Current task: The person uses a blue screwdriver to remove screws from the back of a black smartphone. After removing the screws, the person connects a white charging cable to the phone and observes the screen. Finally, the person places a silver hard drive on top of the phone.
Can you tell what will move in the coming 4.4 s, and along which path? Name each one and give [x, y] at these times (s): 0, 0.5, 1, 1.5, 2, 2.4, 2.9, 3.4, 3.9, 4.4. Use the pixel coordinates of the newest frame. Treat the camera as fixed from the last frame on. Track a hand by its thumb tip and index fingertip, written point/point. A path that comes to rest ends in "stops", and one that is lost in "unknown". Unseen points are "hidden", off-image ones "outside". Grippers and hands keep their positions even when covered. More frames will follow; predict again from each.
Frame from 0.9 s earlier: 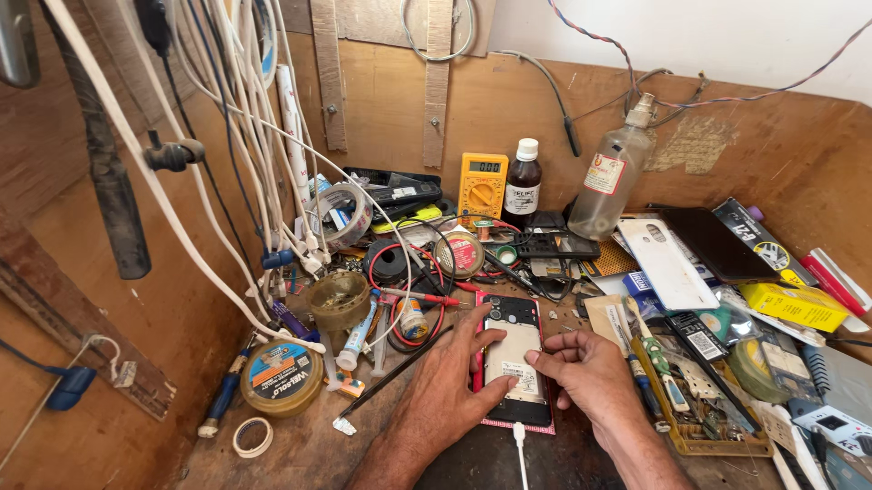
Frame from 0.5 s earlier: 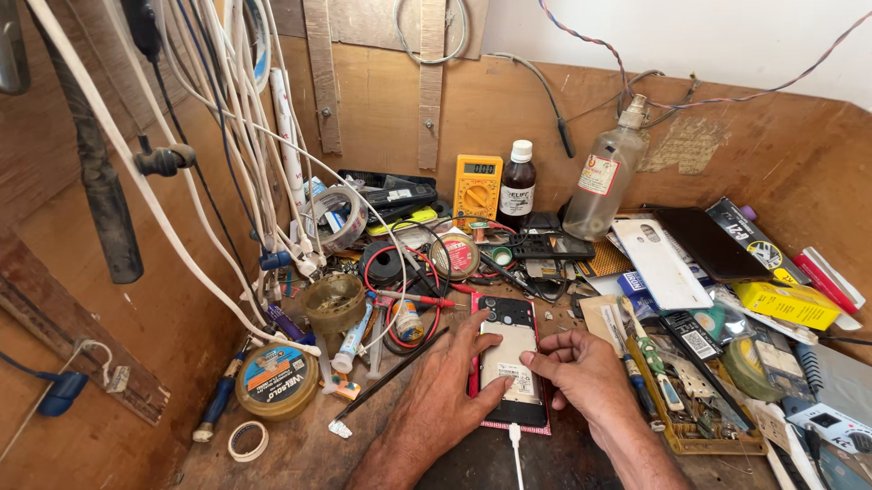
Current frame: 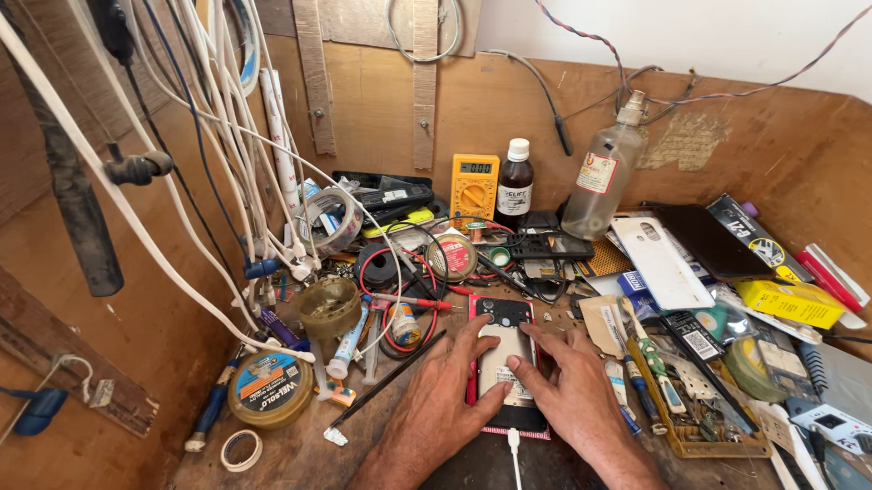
left hand: [504, 388]/[482, 316] [510, 398]/[482, 316] [518, 425]/[472, 316] [532, 414]/[503, 355] [503, 385]/[508, 357] [508, 387]/[511, 357] [514, 390]/[516, 350] stops
right hand: [512, 365]/[527, 327] [507, 365]/[513, 318] [507, 370]/[523, 312] [569, 365]/[539, 338] [557, 367]/[529, 349] [568, 372]/[538, 344] [576, 363]/[571, 325] [562, 369]/[560, 333] [558, 371]/[554, 337] [560, 361]/[563, 330]

